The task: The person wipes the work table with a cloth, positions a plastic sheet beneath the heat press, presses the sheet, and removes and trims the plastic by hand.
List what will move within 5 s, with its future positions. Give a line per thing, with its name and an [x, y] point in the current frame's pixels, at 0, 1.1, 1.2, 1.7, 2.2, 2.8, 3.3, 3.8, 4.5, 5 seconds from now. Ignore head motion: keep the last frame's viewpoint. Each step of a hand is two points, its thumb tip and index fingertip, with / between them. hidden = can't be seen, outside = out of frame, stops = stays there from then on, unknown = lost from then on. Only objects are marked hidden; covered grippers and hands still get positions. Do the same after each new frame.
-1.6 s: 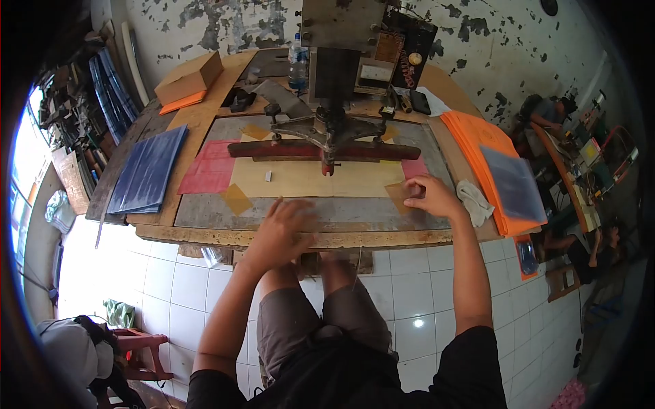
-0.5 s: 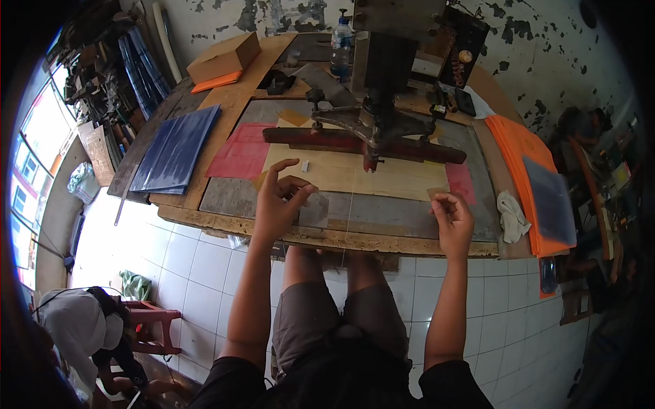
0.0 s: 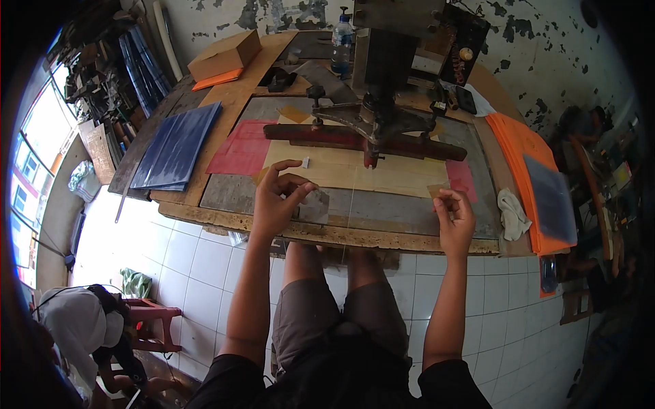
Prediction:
clear plastic sheet: [366, 221] [365, 219] [365, 219] [365, 219] [366, 219] [367, 219] [367, 219] [368, 211] [561, 196] [551, 200]
right hand: [436, 200]/[440, 193] [433, 200]/[446, 188] [432, 201]/[445, 189] [433, 202]/[447, 187] [434, 204]/[450, 200] [432, 206]/[441, 206] [431, 207]/[440, 205] [431, 219]/[431, 199] [576, 224]/[580, 223] [570, 229]/[576, 231]

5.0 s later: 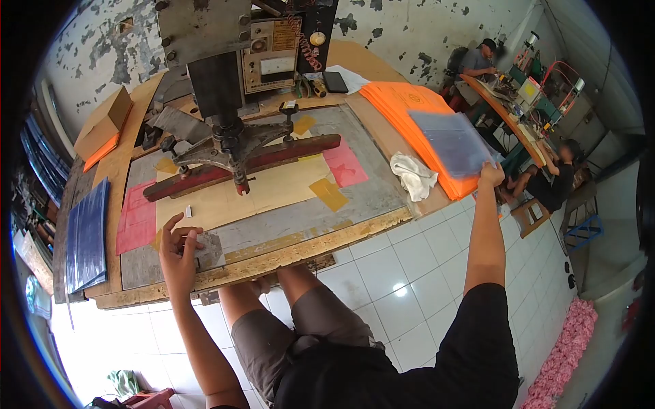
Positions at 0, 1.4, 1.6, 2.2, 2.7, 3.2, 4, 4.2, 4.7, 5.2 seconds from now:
left hand: [191, 231]/[183, 215] [98, 231]/[92, 218] [83, 230]/[78, 220] [104, 232]/[95, 225] [105, 233]/[97, 226] [105, 234]/[97, 225] [105, 237]/[97, 225] [104, 237]/[98, 224] [97, 235]/[97, 229] [79, 238]/[84, 233]
right hand: [486, 161]/[494, 160] [339, 217]/[337, 199] [338, 212]/[341, 195] [343, 211]/[344, 199] stops

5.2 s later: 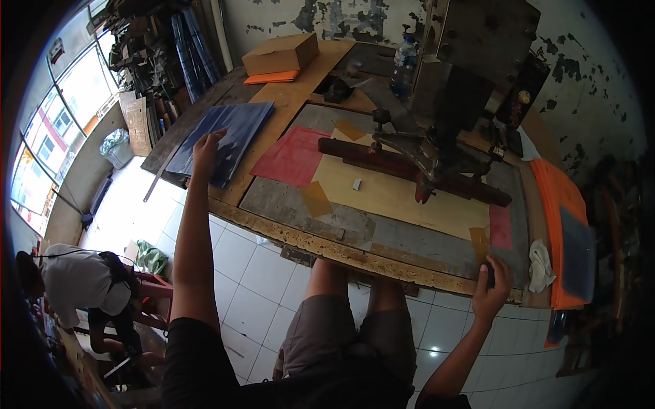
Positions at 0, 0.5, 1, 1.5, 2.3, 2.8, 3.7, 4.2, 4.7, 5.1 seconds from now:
white cloth: [540, 266] [540, 266] [540, 266] [540, 266] [516, 243] [471, 234] [482, 234] [499, 248] [504, 251] [502, 240]
clear plastic sheet: [222, 140] [195, 99] [434, 242] [428, 293] [446, 264] [438, 265] stops
left hand: [214, 135]/[222, 134] [171, 104]/[178, 103] [396, 301]/[402, 286] [379, 300]/[386, 276] [396, 314]/[405, 282] [394, 309]/[406, 282] stops
right hand: [485, 267]/[489, 258] [485, 267]/[489, 259] [431, 322]/[411, 297] [471, 307]/[468, 299] [511, 265]/[515, 241] [470, 250]/[465, 231] [472, 255]/[472, 234] [482, 264]/[485, 243] [486, 267]/[492, 249] [487, 252]/[492, 233]

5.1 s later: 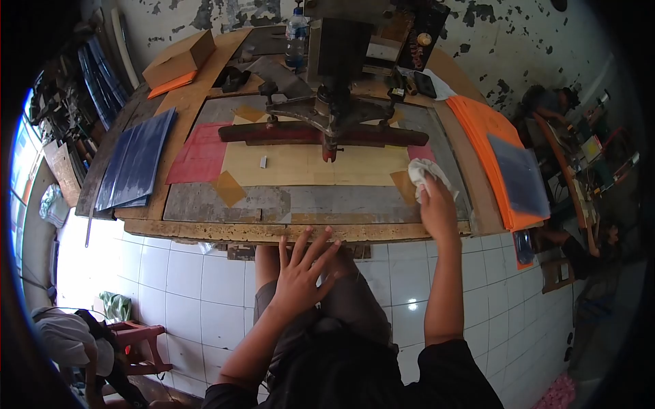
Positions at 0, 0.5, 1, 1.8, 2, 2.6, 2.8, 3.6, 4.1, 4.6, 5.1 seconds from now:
white cloth: [428, 177] [439, 206] [372, 200] [352, 209] [354, 187] [326, 181] [358, 183] [386, 215] [380, 217] [340, 226] [355, 231]
clear plastic sheet: [366, 217] [365, 218] [362, 217] [359, 216] [360, 209] [352, 206] [350, 206] [356, 210] [353, 207] [344, 203] [349, 203]
left hand: [334, 274]/[338, 241] [335, 274]/[338, 243] [336, 275]/[337, 242] [335, 273]/[335, 241] [342, 261]/[338, 227] [329, 251]/[327, 224] [328, 253]/[326, 226] [328, 254]/[327, 225] [333, 240]/[331, 214] [321, 211]/[328, 188] [325, 213]/[328, 198]
right hand: [415, 193]/[416, 174] [419, 230]/[423, 207] [381, 212]/[380, 194] [358, 233]/[346, 210] [359, 208]/[351, 188] [336, 201]/[324, 180] [369, 205]/[360, 182] [385, 245]/[380, 220] [381, 241]/[376, 220] [353, 250]/[338, 232] [358, 261]/[346, 241]

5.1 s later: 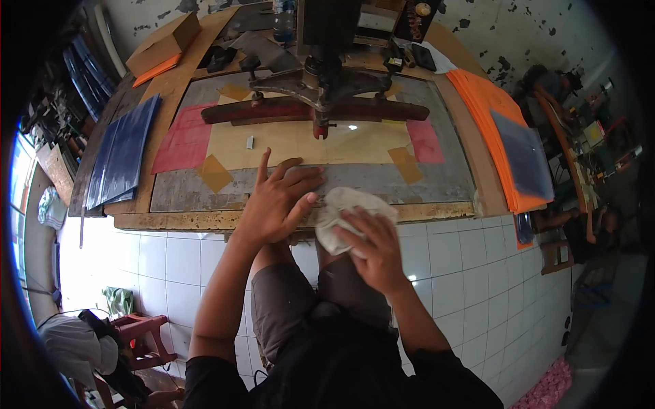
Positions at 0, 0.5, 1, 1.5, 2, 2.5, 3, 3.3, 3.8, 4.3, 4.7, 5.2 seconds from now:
white cloth: [350, 216] [452, 205] [370, 224] [317, 245] [414, 222] [398, 245] [450, 211] [473, 177] [479, 187] [479, 187] [479, 187] [474, 183]
clear plastic sheet: [343, 184] [344, 191] [340, 210] [336, 221] [348, 237] [354, 242] [348, 241] [344, 240] [361, 252] [368, 189] [352, 263] [354, 264]
left hand: [316, 196]/[320, 179] [295, 212]/[299, 185] [278, 246]/[329, 229] [261, 254]/[316, 235] [327, 242]/[372, 239] [345, 239]/[390, 240] [316, 252]/[370, 244] [315, 267]/[342, 257] [315, 287]/[326, 262] [352, 290]/[347, 253] [305, 277]/[289, 249] [303, 268]/[285, 240]
right hand: [355, 246]/[341, 226] [445, 223]/[450, 205] [375, 253]/[362, 234] [327, 274]/[304, 258] [412, 245]/[407, 223] [398, 268]/[390, 251] [456, 229]/[452, 210] [471, 198]/[474, 173] [410, 253]/[406, 245] [460, 237]/[454, 220] [425, 251]/[421, 239] [471, 199]/[487, 177]

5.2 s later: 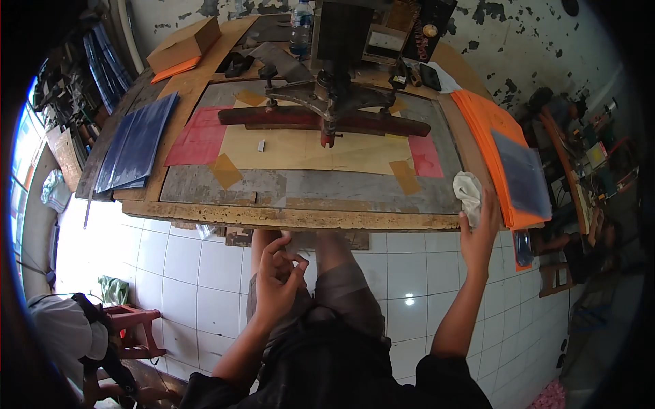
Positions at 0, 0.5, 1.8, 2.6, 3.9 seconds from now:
white cloth: [469, 195] [470, 197] [434, 189] [450, 196] [325, 188]
clear plastic sheet: [350, 266] [346, 255] [374, 220] [376, 222] [362, 215]
left hand: [302, 265]/[287, 238] [290, 272]/[288, 251] [331, 249]/[332, 231] [333, 257]/[340, 234] [335, 256]/[339, 234]
right hand: [466, 211]/[482, 191] [473, 227]/[465, 179] [407, 206]/[410, 185] [425, 202]/[430, 187] [327, 209]/[316, 195]

